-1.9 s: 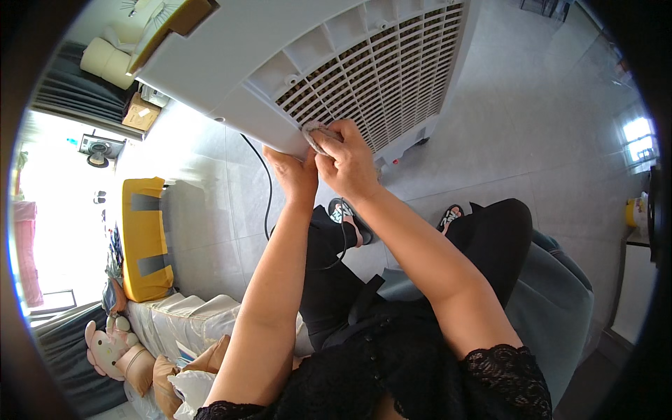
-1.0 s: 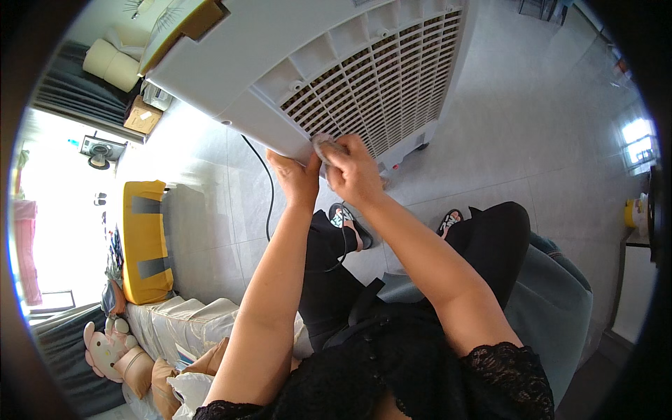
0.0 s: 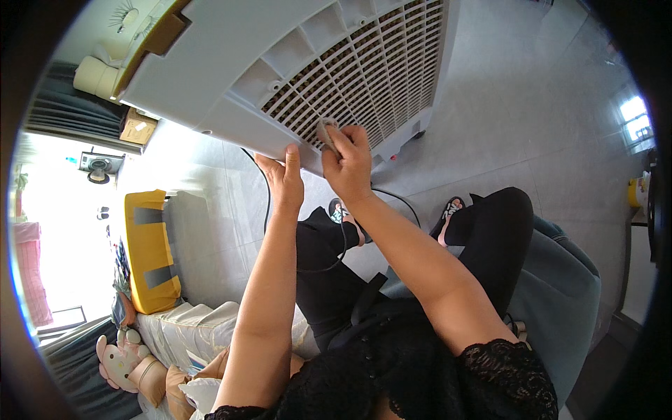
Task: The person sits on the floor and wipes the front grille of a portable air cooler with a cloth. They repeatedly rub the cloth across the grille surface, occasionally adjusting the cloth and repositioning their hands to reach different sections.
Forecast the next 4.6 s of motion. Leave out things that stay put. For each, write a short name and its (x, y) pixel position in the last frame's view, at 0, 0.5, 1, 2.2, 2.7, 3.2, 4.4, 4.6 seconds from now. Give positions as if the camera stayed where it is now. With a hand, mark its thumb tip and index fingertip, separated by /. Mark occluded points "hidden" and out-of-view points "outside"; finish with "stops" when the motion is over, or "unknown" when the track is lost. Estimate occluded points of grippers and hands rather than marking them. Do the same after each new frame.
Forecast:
grey-pink cleaning cloth: (327, 133) (312, 145) (317, 147) (327, 142) (333, 140) (326, 139) (335, 143) (322, 154)
right hand: (328, 155)/(325, 134) (323, 158)/(314, 142) (325, 161)/(316, 142) (331, 158)/(327, 138) (334, 160)/(332, 138) (328, 159)/(324, 140) (335, 157)/(334, 134) (329, 166)/(327, 145)

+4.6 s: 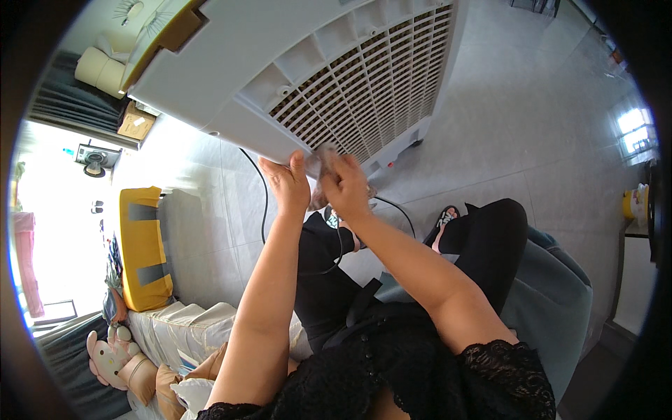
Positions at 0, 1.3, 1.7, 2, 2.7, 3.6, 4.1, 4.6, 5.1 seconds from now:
grey-pink cleaning cloth: (322, 160) (342, 150) (323, 164) (327, 163) (331, 170) (374, 187) (324, 174) (337, 156) (343, 156)
right hand: (329, 172)/(328, 151) (339, 160)/(341, 150) (326, 175)/(324, 157) (330, 171)/(327, 155) (329, 175)/(328, 162) (330, 173)/(331, 164) (333, 179)/(332, 162) (336, 172)/(335, 155) (341, 170)/(342, 154)

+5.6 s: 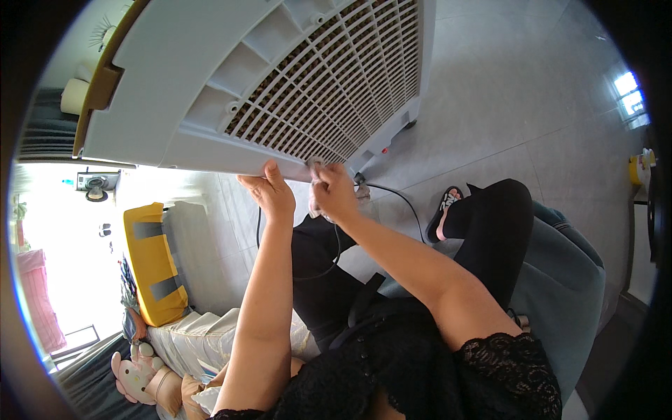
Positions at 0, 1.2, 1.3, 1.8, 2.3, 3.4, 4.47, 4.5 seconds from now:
grey-pink cleaning cloth: (316, 172) (325, 173) (340, 154) (334, 148) (357, 132) (357, 117) (356, 113) (349, 122)
left hand: (271, 159)/(253, 157) (271, 159)/(252, 157) (270, 164)/(253, 162) (269, 161)/(255, 158) (272, 160)/(252, 156) (296, 151)/(246, 158) stops
right hand: (317, 181)/(315, 173) (327, 180)/(325, 156) (341, 162)/(344, 138) (331, 164)/(331, 141) (353, 144)/(355, 127) (357, 129)/(354, 114) (350, 130)/(352, 112) (344, 140)/(344, 121)

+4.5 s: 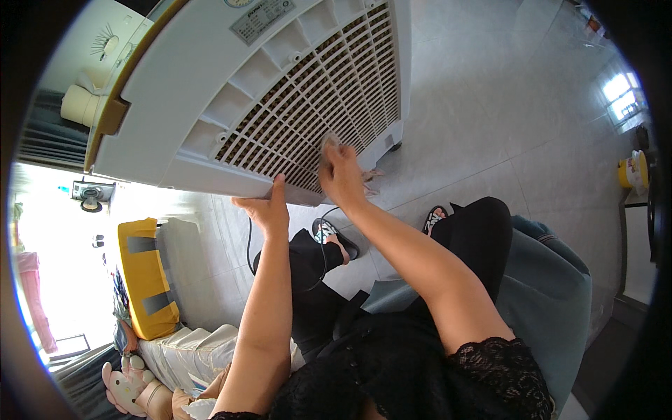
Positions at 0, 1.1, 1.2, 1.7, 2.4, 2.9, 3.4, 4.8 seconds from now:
grey-pink cleaning cloth: (330, 147) (340, 150) (348, 144) (347, 125) (320, 153) (305, 148) (306, 131) (282, 146)
right hand: (325, 164)/(326, 146) (337, 150)/(344, 136) (343, 152)/(351, 131) (343, 137)/(348, 122) (318, 160)/(321, 143) (304, 162)/(302, 143) (304, 153)/(301, 130) (293, 156)/(290, 122)

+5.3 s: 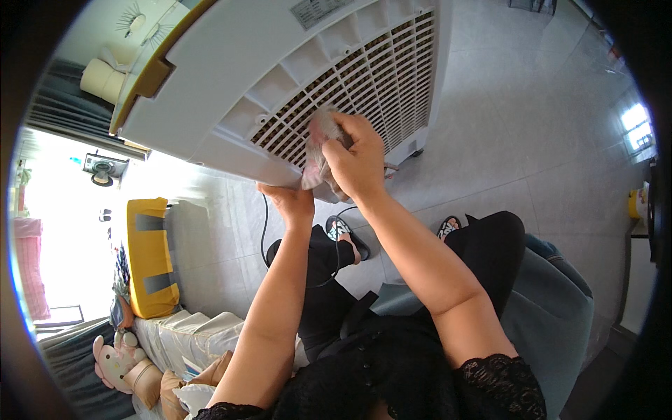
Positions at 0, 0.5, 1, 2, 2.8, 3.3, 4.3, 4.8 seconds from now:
grey-pink cleaning cloth: (320, 142) (296, 132) (281, 150) (331, 150) (339, 168) (324, 170) (332, 163) (320, 176)
left hand: (309, 167)/(266, 166) (291, 167)/(274, 166) (300, 166)/(272, 160) (309, 168)/(263, 167) stops
right hand: (326, 142)/(328, 112) (301, 162)/(300, 123) (297, 174)/(284, 137) (328, 171)/(336, 141) (342, 186)/(339, 163) (321, 185)/(329, 156) (330, 183)/(335, 155) (324, 190)/(326, 163)

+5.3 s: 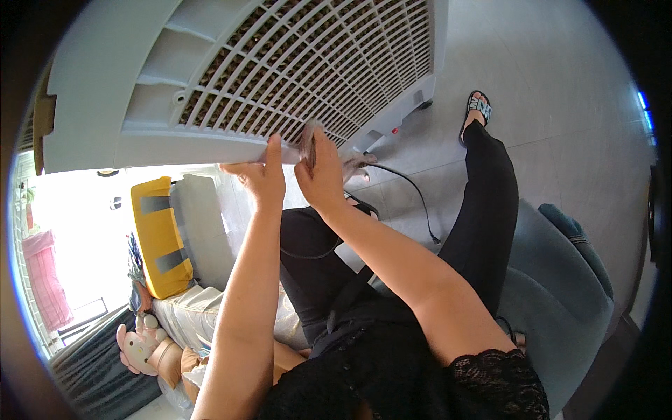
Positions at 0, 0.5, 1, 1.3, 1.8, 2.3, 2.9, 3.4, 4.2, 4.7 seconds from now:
grey-pink cleaning cloth: (310, 141) (319, 125) (316, 147) (321, 146) (308, 155) (294, 152) (304, 158) (300, 160) (302, 153) (301, 143)
right hand: (304, 161)/(315, 131) (313, 148)/(323, 115) (310, 164)/(320, 132) (317, 162)/(332, 133) (308, 173)/(310, 147) (304, 171)/(296, 143) (307, 172)/(306, 145) (302, 176)/(301, 146) (303, 169)/(303, 139) (299, 162)/(302, 134)

